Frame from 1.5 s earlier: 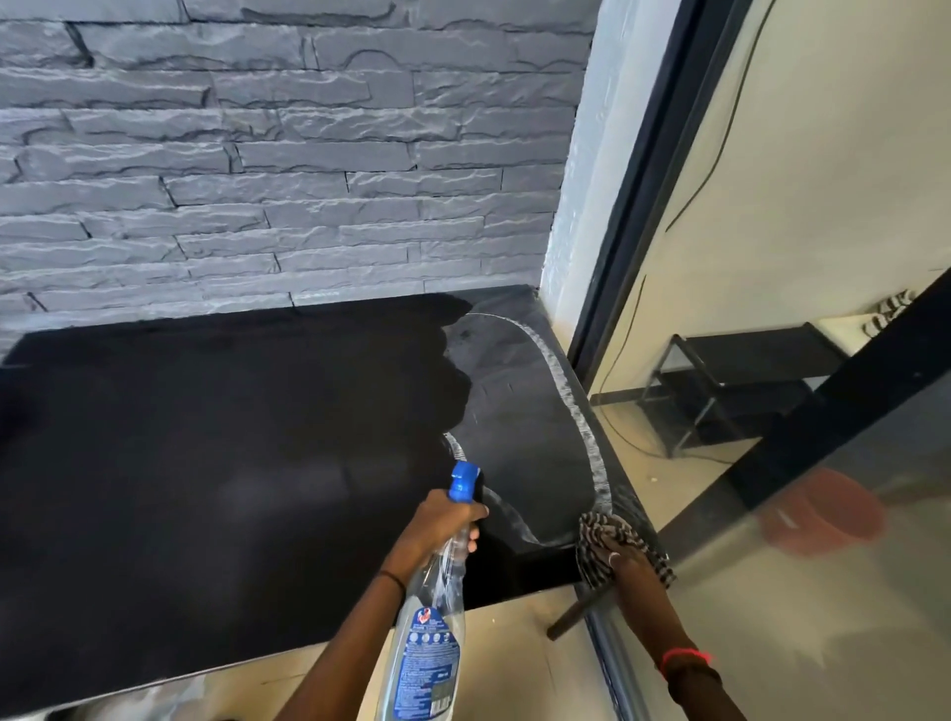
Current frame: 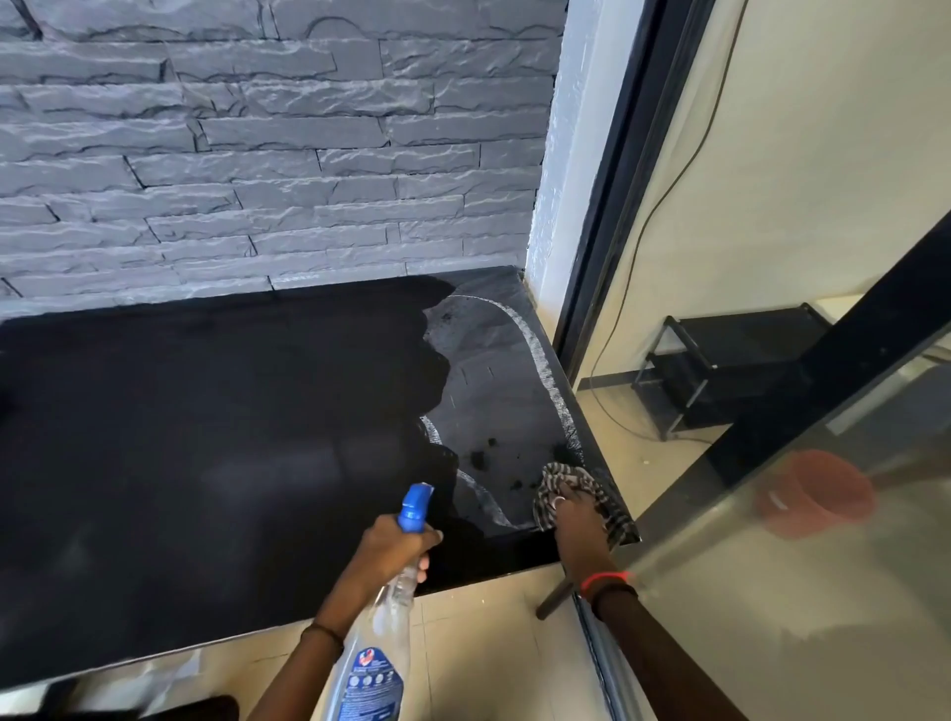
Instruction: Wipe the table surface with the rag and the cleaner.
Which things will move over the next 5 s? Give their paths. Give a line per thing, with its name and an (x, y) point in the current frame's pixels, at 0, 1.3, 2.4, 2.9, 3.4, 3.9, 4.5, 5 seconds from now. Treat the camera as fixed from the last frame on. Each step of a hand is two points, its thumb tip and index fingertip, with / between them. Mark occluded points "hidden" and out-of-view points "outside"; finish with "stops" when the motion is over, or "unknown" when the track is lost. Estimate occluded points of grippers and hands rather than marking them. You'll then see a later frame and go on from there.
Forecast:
clear spray bottle with blue nozzle: (383, 632) (370, 566) (370, 472) (359, 438) (357, 415) (362, 415) (386, 419) (424, 414)
checkered rag: (576, 501) (543, 545) (574, 445) (475, 489) (444, 433) (560, 434) (502, 458) (554, 397)
left hand: (439, 539)/(433, 545) (401, 458)/(392, 467) (396, 385)/(389, 392) (384, 358)/(379, 365) (383, 346)/(377, 351) (389, 345)/(381, 350) (412, 348)/(406, 352) (452, 352)/(443, 353)
right hand: (569, 516)/(555, 507) (538, 603)/(509, 558) (583, 483)/(557, 467) (467, 495)/(463, 536) (429, 458)/(424, 478) (545, 453)/(518, 442) (492, 462)/(472, 474) (557, 413)/(533, 395)

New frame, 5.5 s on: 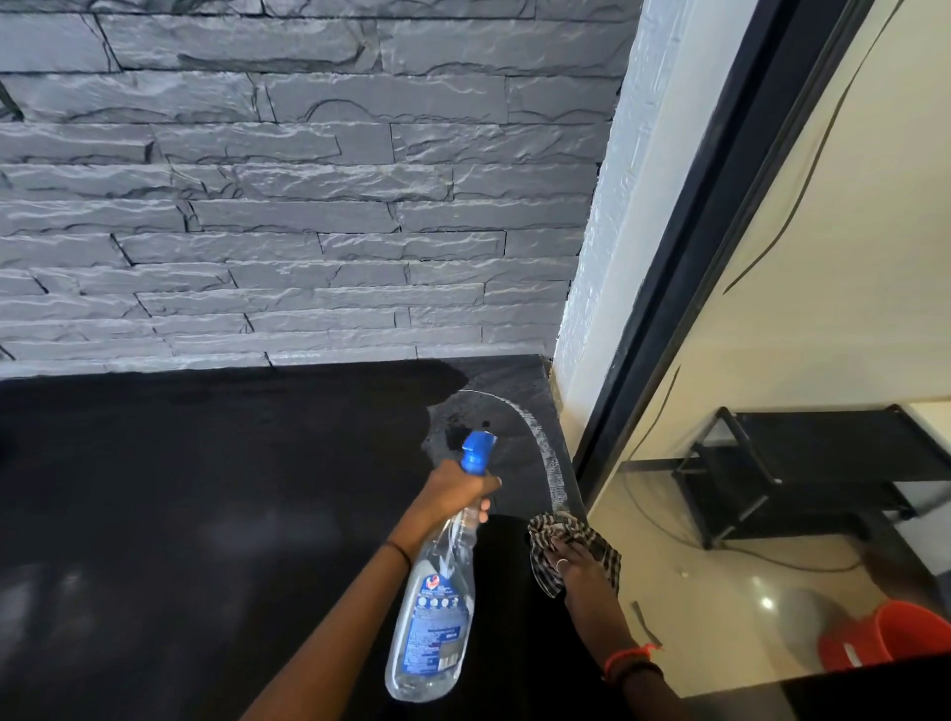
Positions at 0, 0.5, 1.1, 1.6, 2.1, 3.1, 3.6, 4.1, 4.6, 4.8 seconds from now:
clear spray bottle with blue nozzle: (444, 571) (398, 651) (362, 644) (350, 615) (329, 553) (308, 516) (283, 521) (335, 491) (404, 444) (422, 430)
checkered rag: (572, 553) (571, 549) (455, 545) (553, 478) (462, 529) (488, 506) (432, 403) (518, 473) (539, 427) (540, 429)
left hand: (498, 486)/(490, 493) (459, 554)/(444, 558) (403, 527)/(394, 537) (385, 504)/(375, 513) (366, 457)/(356, 463) (343, 434)/(335, 440) (324, 439)/(316, 445) (382, 419)/(372, 422) (439, 381)/(431, 381) (453, 372)/(447, 370)
right hand: (579, 584)/(546, 542) (571, 568)/(545, 530) (447, 578)/(425, 589) (559, 493)/(545, 480) (457, 567)/(440, 582) (478, 530)/(464, 532) (423, 411)/(414, 399) (512, 500)/(493, 487) (533, 436)/(520, 414) (537, 444)/(522, 424)

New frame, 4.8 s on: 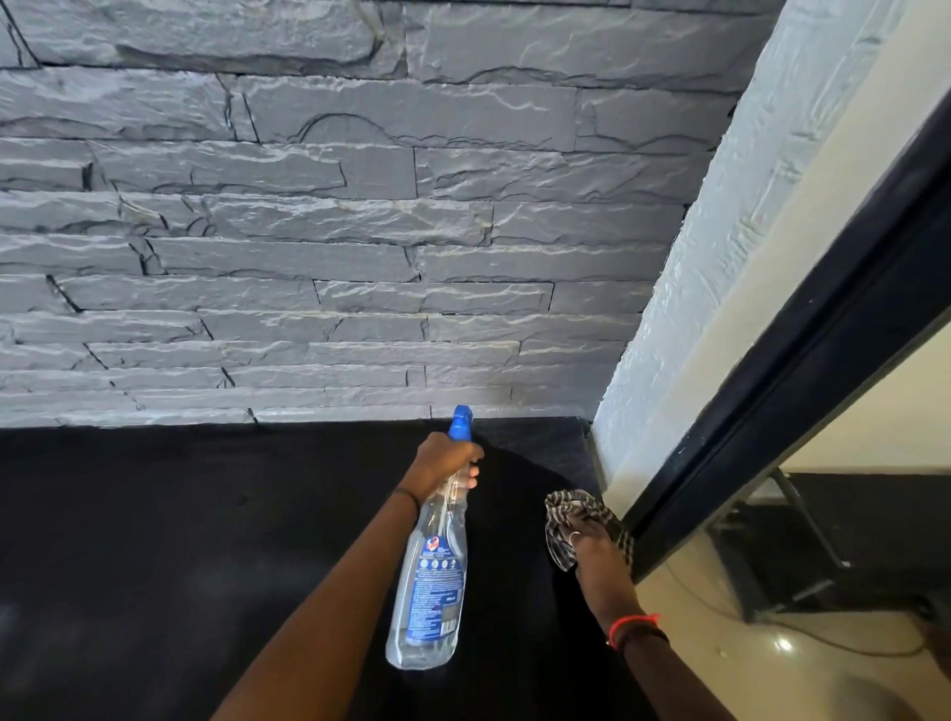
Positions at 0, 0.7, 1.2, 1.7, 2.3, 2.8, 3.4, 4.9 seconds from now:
clear spray bottle with blue nozzle: (438, 541) (488, 573) (384, 573) (353, 577) (384, 570) (349, 594) (324, 697) outside
checkered rag: (585, 529) (583, 522) (515, 446) (451, 436) (571, 430) (496, 484) (559, 594) outside
left hand: (479, 460)/(472, 459) (546, 488)/(540, 489) (444, 475)/(440, 479) (403, 473)/(397, 477) (431, 473)/(425, 478) (397, 485)/(391, 487) (367, 549)/(359, 556) outside
right hand: (582, 551)/(561, 520) (568, 538)/(563, 514) (502, 445)/(498, 439) (443, 441)/(423, 420) (571, 443)/(567, 425) (486, 501)/(472, 477) (563, 632)/(529, 574) outside

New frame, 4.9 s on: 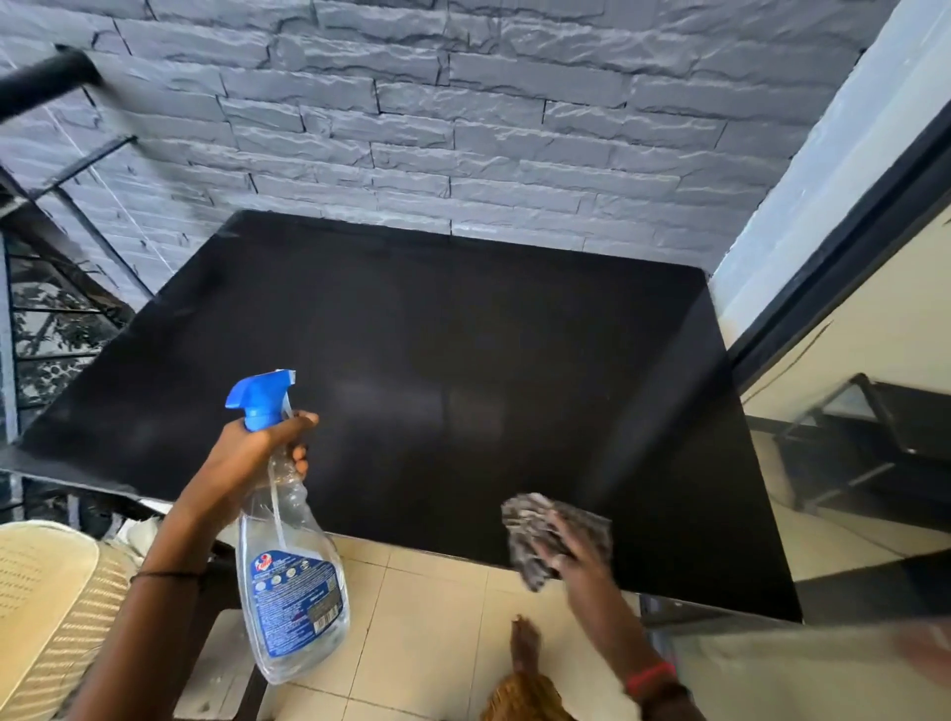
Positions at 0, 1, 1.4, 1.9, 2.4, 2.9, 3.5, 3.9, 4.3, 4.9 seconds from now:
clear spray bottle with blue nozzle: (285, 535) (216, 402) (225, 364) (216, 315) (184, 281) (164, 272) (143, 269) (144, 278) (148, 303) (43, 416)
checkered rag: (553, 538) (519, 424) (384, 358) (488, 339) (346, 307) (451, 261) (260, 323) (345, 296) (264, 409) (251, 388)
left hand: (315, 418)/(305, 430) (238, 312)/(226, 323) (248, 288)/(238, 297) (246, 247)/(234, 255) (216, 225)/(206, 230) (198, 220)/(191, 225) (172, 215)/(167, 218) (173, 218)/(170, 222) (173, 233)/(169, 238) (77, 327)/(62, 336)
right hand: (570, 574)/(535, 526) (513, 457)/(486, 435) (385, 374)/(370, 368) (497, 358)/(475, 337) (356, 329)/(333, 312) (447, 278)/(446, 268) (261, 346)/(232, 336) (338, 312)/(330, 299) (240, 416)/(236, 430) (244, 406)/(233, 394)

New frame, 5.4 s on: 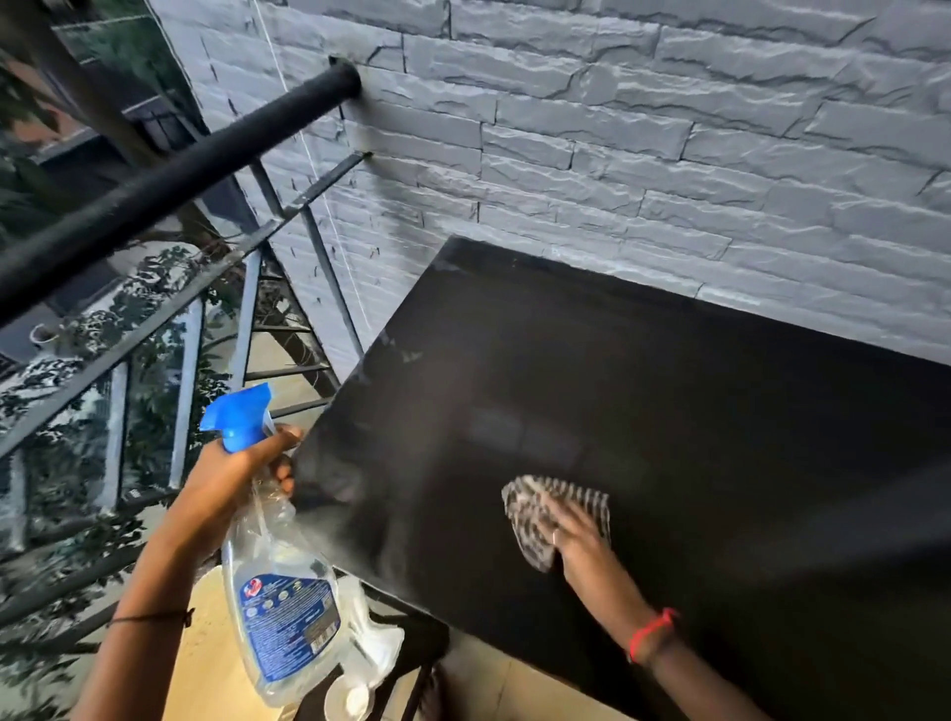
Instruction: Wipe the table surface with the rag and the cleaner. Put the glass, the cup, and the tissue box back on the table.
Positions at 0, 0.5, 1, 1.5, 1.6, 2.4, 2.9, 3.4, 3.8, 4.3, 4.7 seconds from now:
clear spray bottle with blue nozzle: (272, 550) (205, 507) (215, 475) (228, 413) (240, 407) (244, 423) (225, 449) (147, 594) (101, 718) outside outside
checkered rag: (553, 517) (341, 529) (489, 365) (369, 516) (429, 468) (448, 274) (428, 353) (398, 470) (449, 603) (462, 640) (218, 716)
left hand: (299, 433)/(297, 439) (230, 396)/(221, 405) (240, 374)/(232, 384) (246, 323)/(239, 330) (257, 318)/(250, 327) (258, 339)/(252, 353) (236, 357)/(231, 365) (161, 469)/(156, 476) (111, 566)/(103, 577) outside outside
right hand: (575, 555)/(537, 525) (345, 573)/(331, 580) (492, 387)/(472, 368) (388, 572)/(371, 539) (445, 482)/(420, 477) (452, 284)/(444, 288) unknown

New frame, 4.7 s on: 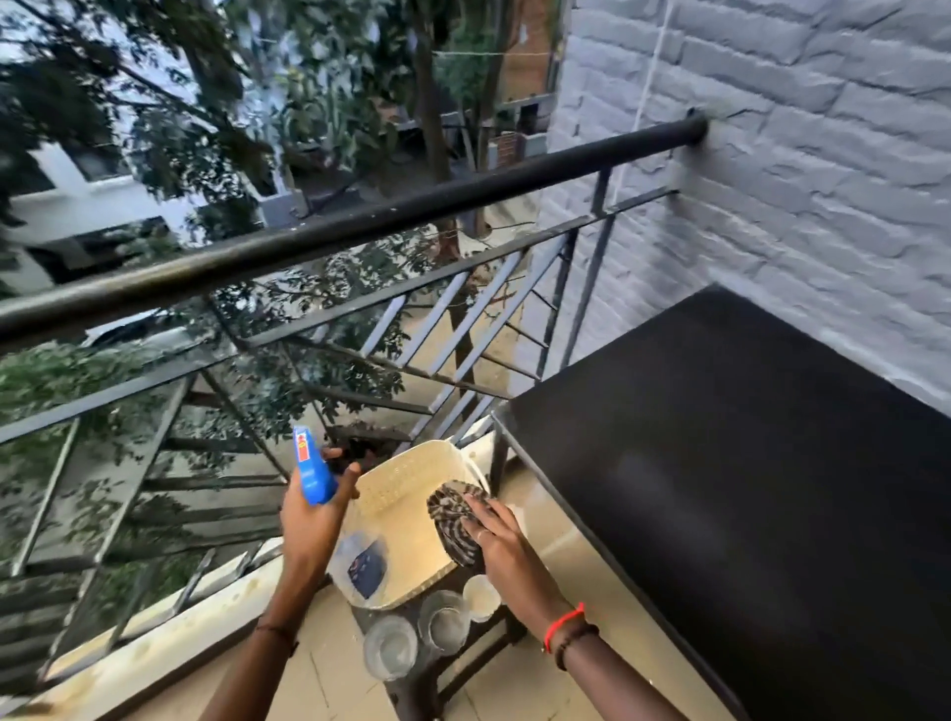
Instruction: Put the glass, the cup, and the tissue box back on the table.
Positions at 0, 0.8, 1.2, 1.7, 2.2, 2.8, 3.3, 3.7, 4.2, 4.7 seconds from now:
clear spray bottle with blue nozzle: (342, 532) (358, 519) (358, 524) (363, 522) (365, 526) (365, 526) (365, 526) (365, 526) (365, 526) hidden
checkered rag: (459, 520) (421, 503) (423, 517) stops
clear drinking glass: (391, 648) (391, 648) (391, 648) (391, 648) (391, 648) (394, 644) (393, 657) (396, 664) (489, 550) (649, 490)
clear patterned drinking glass: (444, 621) (444, 621) (444, 621) (444, 621) (444, 621) (440, 622) (439, 634) (468, 647) (551, 576) (731, 552)
left hand: (357, 465)/(340, 461) (366, 485)/(357, 491) (372, 493)/(359, 496) (385, 512)/(350, 490) (388, 555)/(342, 525) (418, 667)/(384, 623) (421, 681)/(382, 639) (420, 706)/(387, 639) (513, 611)/(481, 508) (670, 536)/(654, 437)
right hand: (500, 539)/(468, 525) (435, 521)/(427, 519) (427, 521)/(421, 510) (436, 482)/(440, 488) (475, 539)/(474, 528) (430, 657)/(447, 576) (442, 661)/(444, 593) (460, 713)/(475, 621) (536, 607)/(580, 524) (717, 559)/(802, 501)

